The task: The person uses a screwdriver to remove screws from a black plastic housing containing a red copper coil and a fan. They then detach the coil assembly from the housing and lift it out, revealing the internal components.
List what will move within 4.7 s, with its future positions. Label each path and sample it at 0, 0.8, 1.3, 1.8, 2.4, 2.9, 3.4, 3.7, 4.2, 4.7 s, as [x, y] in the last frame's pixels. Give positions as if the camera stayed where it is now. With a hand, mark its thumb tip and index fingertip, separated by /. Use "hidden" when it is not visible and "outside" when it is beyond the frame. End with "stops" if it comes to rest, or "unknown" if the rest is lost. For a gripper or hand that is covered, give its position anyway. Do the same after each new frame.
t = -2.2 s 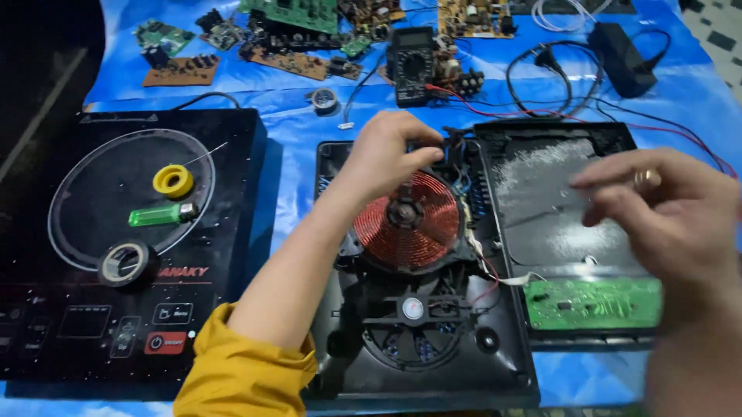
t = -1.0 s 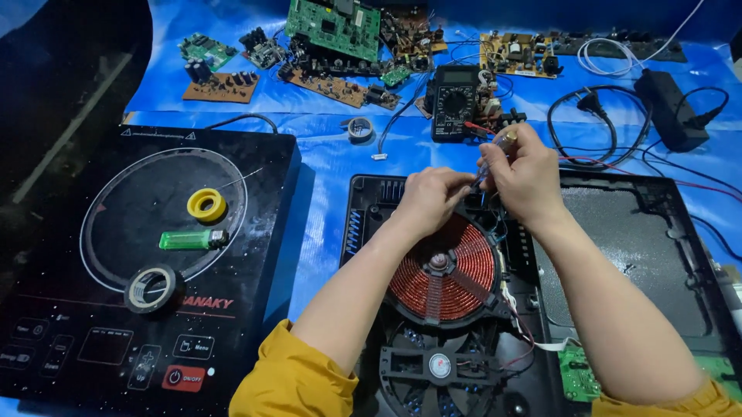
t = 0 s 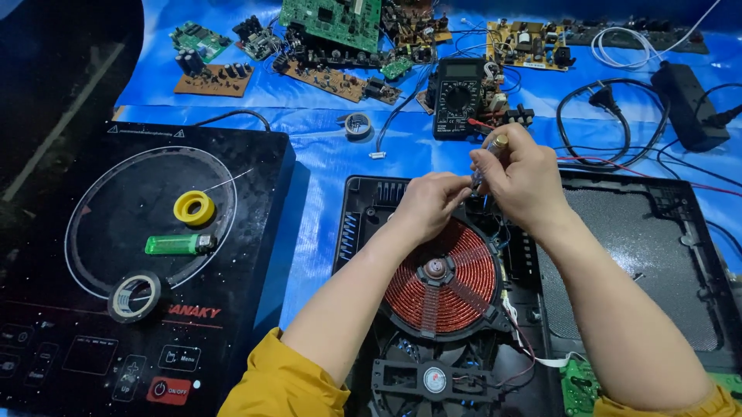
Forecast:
clear-handled screwdriver: [482, 168] [483, 167] [483, 166] [485, 166] [482, 169] [481, 175] [488, 178] [488, 184] stops
left hand: [468, 189]/[477, 182] [463, 185]/[473, 175] [463, 187]/[472, 177] [463, 189]/[474, 181] [468, 190]/[477, 178] [470, 190]/[477, 180] [480, 191]/[482, 191] [482, 197]/[478, 195] [483, 197]/[483, 192] [487, 198]/[490, 193]
right hand: [471, 148]/[482, 150] [466, 147]/[492, 157] [467, 145]/[494, 156] [472, 143]/[497, 157] [468, 158]/[475, 163] [473, 170]/[470, 166] [479, 170]/[479, 163] [475, 159]/[499, 168] [489, 173]/[533, 184] [487, 193]/[524, 192]

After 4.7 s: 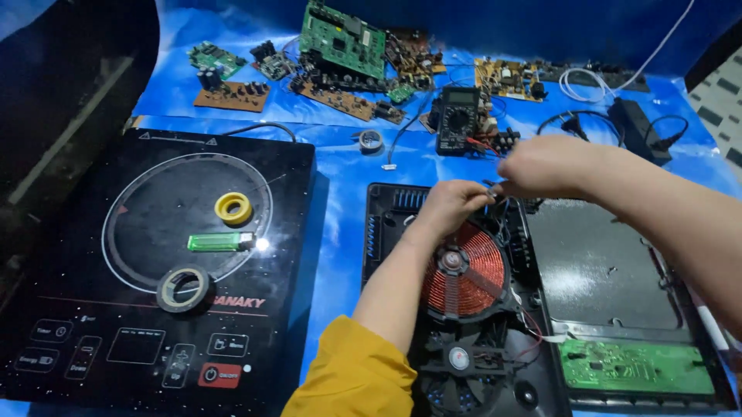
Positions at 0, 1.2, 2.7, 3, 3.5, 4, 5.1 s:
left hand: [490, 198]/[492, 195] [487, 197]/[490, 192] [479, 191]/[476, 189] [487, 199]/[472, 194] [493, 187]/[481, 192] [482, 195]/[477, 195] [456, 192]/[453, 199]
right hand: [496, 191]/[524, 190] [493, 180]/[522, 187] [476, 191]/[490, 196] [482, 181]/[484, 175] [505, 119]/[493, 154] [518, 118]/[499, 153] [462, 166]/[489, 185]

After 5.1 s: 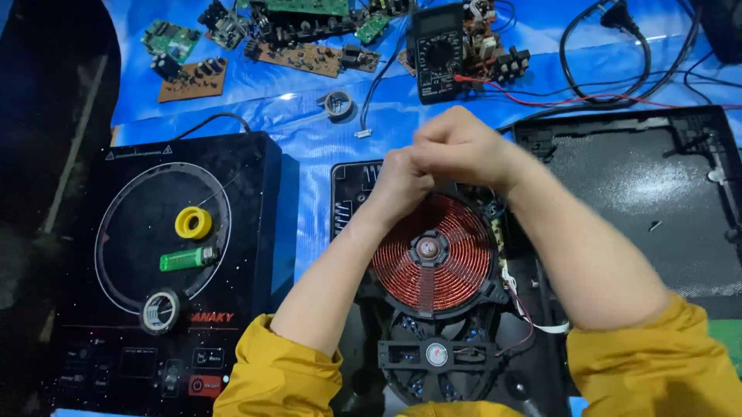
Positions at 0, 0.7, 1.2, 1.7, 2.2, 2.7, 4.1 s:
left hand: [432, 165]/[429, 173] [463, 169]/[468, 153] [448, 168]/[443, 166] [459, 170]/[459, 163] [455, 164]/[454, 155] [450, 163]/[454, 168] [439, 166]/[438, 166]
right hand: [409, 152]/[447, 169] [477, 91]/[497, 117] [408, 163]/[440, 152] [451, 82]/[445, 127] [421, 102]/[429, 115] [425, 125]/[445, 143] [403, 161]/[425, 150]

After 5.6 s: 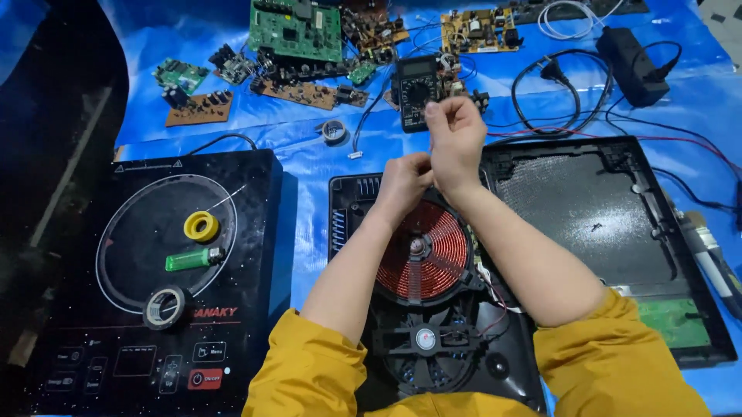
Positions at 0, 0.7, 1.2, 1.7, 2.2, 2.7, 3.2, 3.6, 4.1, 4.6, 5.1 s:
clear-handled screwdriver: hidden hidden hidden hidden [454, 123] [442, 143] [428, 143] [442, 145] [452, 142] [460, 143] [450, 161]
left hand: [440, 168]/[437, 171] [433, 172]/[432, 169] [442, 174]/[437, 169] [449, 172]/[439, 169] [450, 164]/[441, 167] [446, 165]/[439, 163] [433, 171]/[429, 186] [452, 166]/[440, 165] [447, 170]/[446, 164] [450, 171]/[447, 167] [451, 177]/[440, 171]
right hand: [433, 105]/[434, 115] [401, 132]/[408, 137] [422, 110]/[430, 115] [445, 98]/[438, 112] [432, 107]/[432, 108] [436, 103]/[431, 99] [415, 126]/[427, 146] [432, 101]/[423, 100] [462, 92]/[435, 115] [454, 99]/[448, 93] [439, 150]/[454, 147]

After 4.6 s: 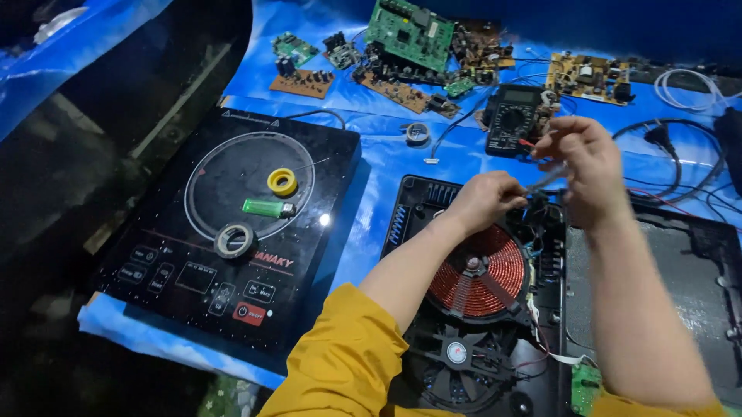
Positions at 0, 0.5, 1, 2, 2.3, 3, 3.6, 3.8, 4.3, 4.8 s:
clear-handled screwdriver: [552, 176] [535, 190] [525, 196] [638, 237] [639, 232] [624, 237] [613, 239] [612, 239] [610, 239] [647, 220]
left hand: [525, 202]/[523, 197] [526, 208]/[516, 199] [504, 213]/[500, 217] [446, 165]/[449, 161] [412, 162]/[413, 164] [408, 178]/[404, 180] [461, 201]/[452, 202] [490, 233]/[493, 215] [490, 333]/[525, 266] [443, 238]/[434, 209]
right hand: [561, 132]/[555, 125] [528, 176]/[543, 179] [530, 191]/[540, 185] [638, 251]/[652, 236] [644, 248]/[656, 238] [630, 248]/[639, 241] [623, 251]/[630, 244] [625, 253]/[632, 244] [619, 253]/[626, 244] [667, 245]/[675, 235]

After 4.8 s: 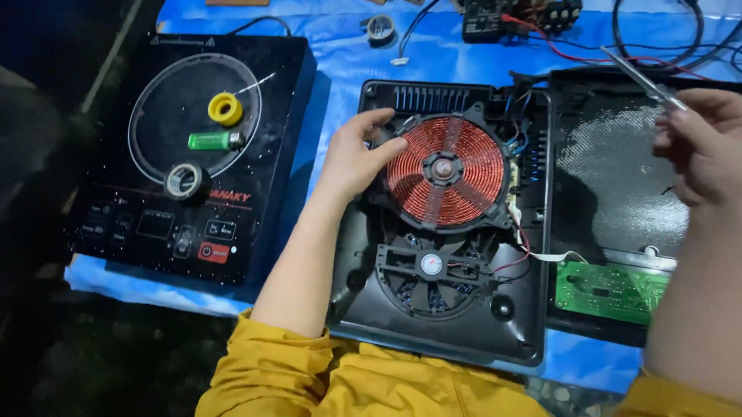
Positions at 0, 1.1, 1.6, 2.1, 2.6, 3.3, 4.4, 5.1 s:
clear-handled screwdriver: [649, 86] [563, 206] [558, 207] [552, 206] [552, 208] [560, 208] [603, 202] [486, 166]
red copper coil assembly: [443, 169] [447, 163] [440, 163] [437, 161] [435, 162] [438, 132] [451, 128] [457, 139]
left hand: [404, 143]/[393, 112] [389, 148]/[388, 122] [407, 169]/[398, 131] [441, 243]/[465, 181] [459, 217]/[473, 205] [439, 169]/[465, 158] [435, 159]/[456, 153] [444, 151]/[463, 121]
right hand: [671, 112]/[683, 98] [581, 217]/[581, 204] [578, 219]/[576, 206] [577, 215]/[572, 205] [577, 216]/[572, 205] [576, 219]/[577, 205] [632, 209]/[631, 192] [496, 147]/[479, 136]

